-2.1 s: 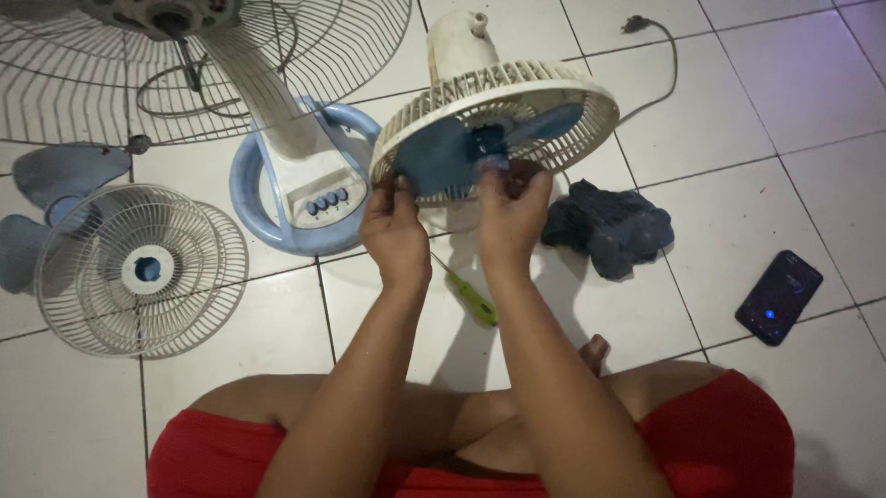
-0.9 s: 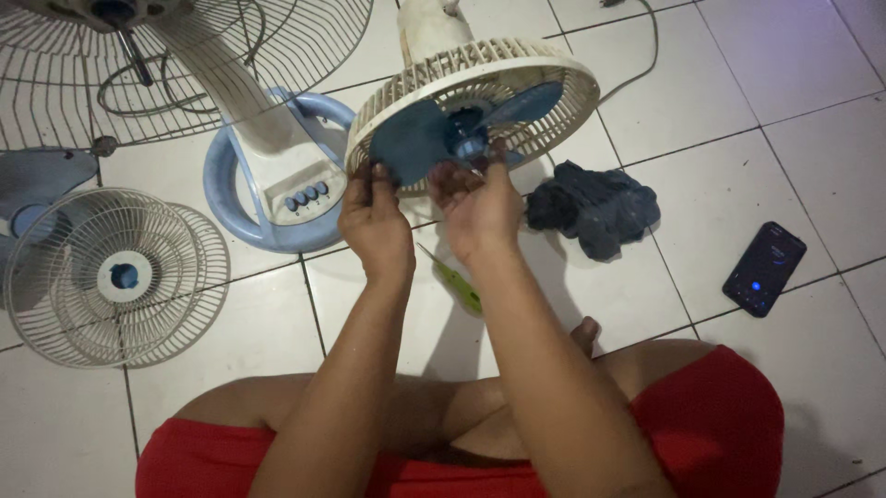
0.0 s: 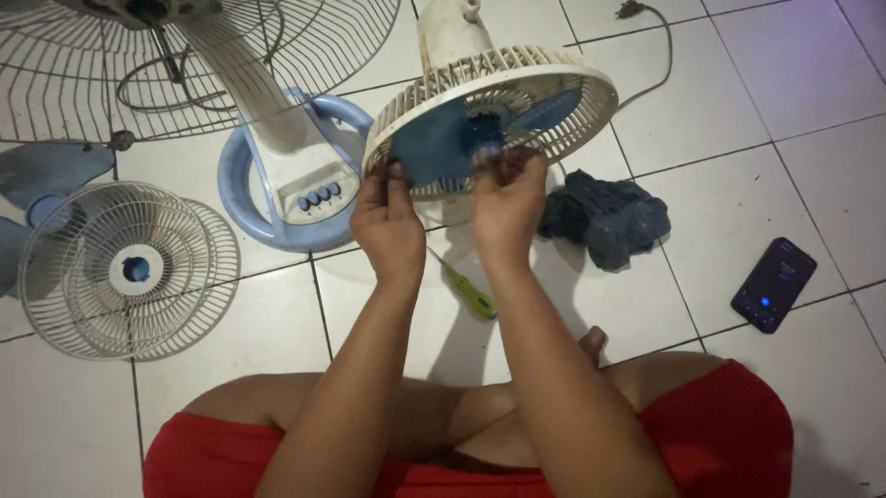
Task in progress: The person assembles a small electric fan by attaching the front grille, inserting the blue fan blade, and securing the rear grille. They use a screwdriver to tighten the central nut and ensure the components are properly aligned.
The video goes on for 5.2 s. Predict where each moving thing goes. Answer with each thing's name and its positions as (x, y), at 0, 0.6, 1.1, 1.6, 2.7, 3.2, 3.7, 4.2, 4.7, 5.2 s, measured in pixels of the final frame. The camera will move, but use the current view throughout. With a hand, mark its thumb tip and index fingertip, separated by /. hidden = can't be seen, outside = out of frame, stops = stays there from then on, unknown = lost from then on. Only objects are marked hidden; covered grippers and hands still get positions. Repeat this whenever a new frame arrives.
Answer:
small white fan grille with blue center: (134, 270) (134, 270) (134, 270) (134, 270) (138, 298) (328, 316) (501, 273) (525, 269) (505, 296) (537, 256)
dark blue fan blade: (479, 134) (483, 132) (481, 133) (475, 133) (493, 120) stops
blue blade cap nut: (486, 154) (488, 150) (488, 151) (482, 151) (485, 129) stops
small cream table fan: (486, 109) (489, 109) (487, 109) (482, 110) (493, 91) stops
left hand: (396, 168)/(397, 155) (396, 166)/(398, 156) (394, 168)/(391, 156) (400, 152)/(396, 135) (227, 252)/(217, 246) (227, 240)/(251, 197) (351, 178)/(363, 156) (374, 174)/(380, 161) (385, 215)/(383, 222) (400, 182)/(342, 173)
right hand: (480, 146)/(503, 144) (513, 150)/(477, 172) (491, 150)/(481, 165) (475, 152)/(471, 169) (396, 257)/(405, 246) (447, 262)/(458, 198) (579, 203)/(592, 168) (611, 190)/(616, 163) (661, 188)/(628, 166) (681, 178)/(661, 189)

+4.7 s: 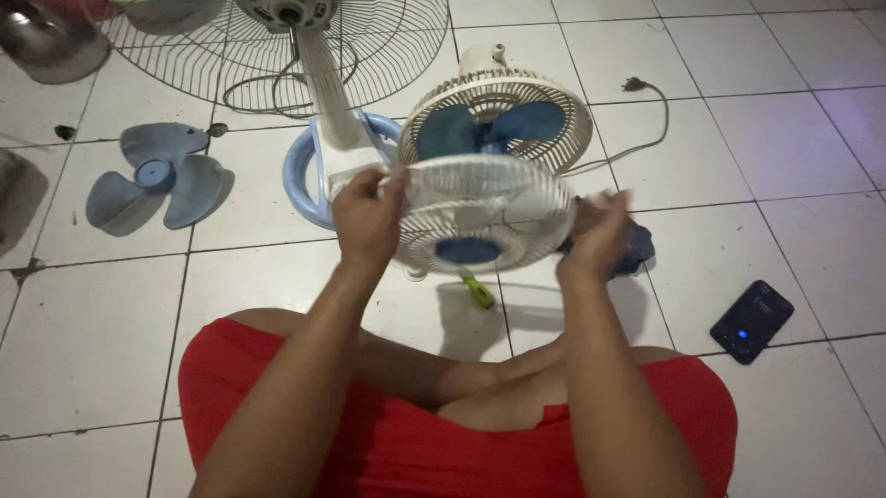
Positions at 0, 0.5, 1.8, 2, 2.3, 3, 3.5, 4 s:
small white fan grille with blue center: (475, 221) (497, 192) (503, 165) (512, 195) (497, 212) (492, 205) stops
left hand: (402, 169)/(400, 184) (416, 153)/(377, 149) (449, 188)/(398, 156) (464, 230)/(405, 175) (458, 236)/(399, 193) stops
right hand: (615, 187)/(595, 175) (620, 170)/(608, 180) (631, 160)/(611, 148) (625, 190)/(603, 181) (605, 203)/(586, 194) (599, 209)/(582, 200) (598, 200)/(575, 190) (596, 201)/(577, 192)

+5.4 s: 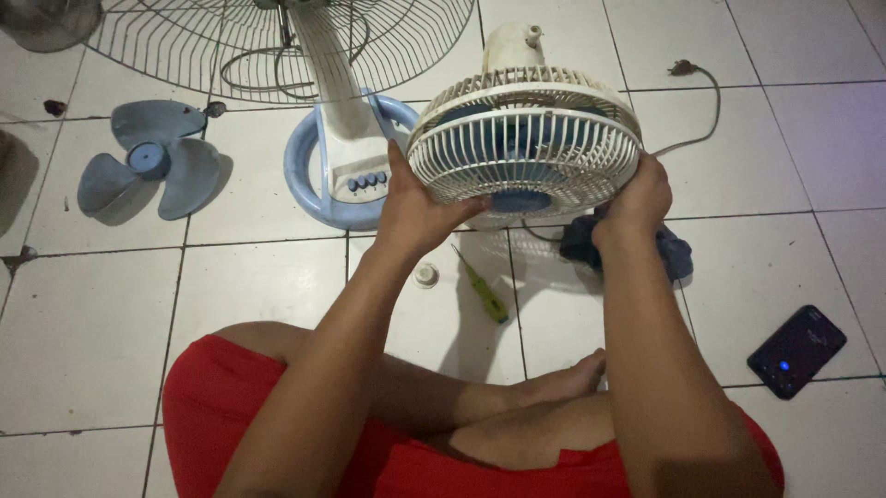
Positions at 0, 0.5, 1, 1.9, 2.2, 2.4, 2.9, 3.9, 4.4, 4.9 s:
small white fan grille with blue center: (523, 169) (523, 155) (516, 147) (511, 208) (501, 206) (473, 189) (493, 206) (511, 249) stops
left hand: (484, 205)/(379, 139) (485, 189)/(413, 132) (485, 188)/(415, 135) (477, 232)/(418, 179) (469, 233)/(407, 185) (439, 219)/(367, 167) (456, 233)/(403, 188) (460, 253)/(416, 212) (463, 251)/(417, 205) (464, 251)/(414, 202)
right hand: (647, 152)/(629, 146) (654, 129)/(635, 124) (626, 82)/(613, 76) (695, 123)/(696, 115) (655, 111)/(664, 105) (665, 135)/(679, 125) (622, 176)/(621, 172) (618, 214)/(602, 212) (621, 212)/(607, 208) (625, 217)/(612, 211)

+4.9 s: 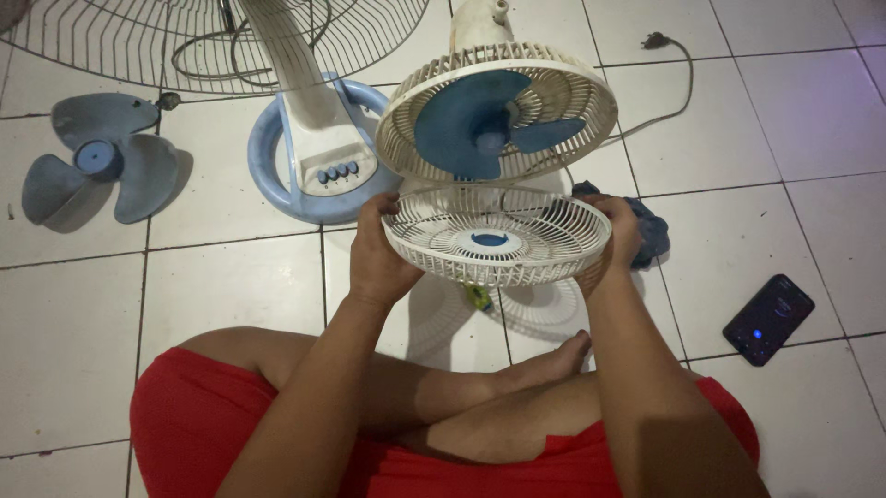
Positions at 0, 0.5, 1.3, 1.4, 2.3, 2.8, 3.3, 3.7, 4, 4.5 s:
small white fan grille with blue center: (494, 238) (493, 236) (491, 233) (491, 231) (491, 183) (490, 154) (482, 150) (481, 144) (474, 142) (468, 143)
small cream table fan: (494, 105) (494, 105) (494, 105) (494, 105) (494, 105) (453, 79) (443, 74) (451, 66) (436, 54) (429, 57)
left hand: (444, 245)/(391, 196) (446, 243)/(389, 193) (447, 247)/(386, 194) (447, 246)/(386, 193) (452, 219)/(340, 127) (444, 197)/(340, 111) (440, 189)/(358, 108) stops
right hand: (604, 204)/(590, 198) (604, 199)/(593, 195) (603, 196)/(592, 191) (606, 196)/(588, 190) (617, 153)/(598, 147) (608, 128)/(586, 112) (598, 123)/(574, 105) (639, 91)/(608, 93) (558, 67)/(551, 60) (548, 64)/(545, 53)

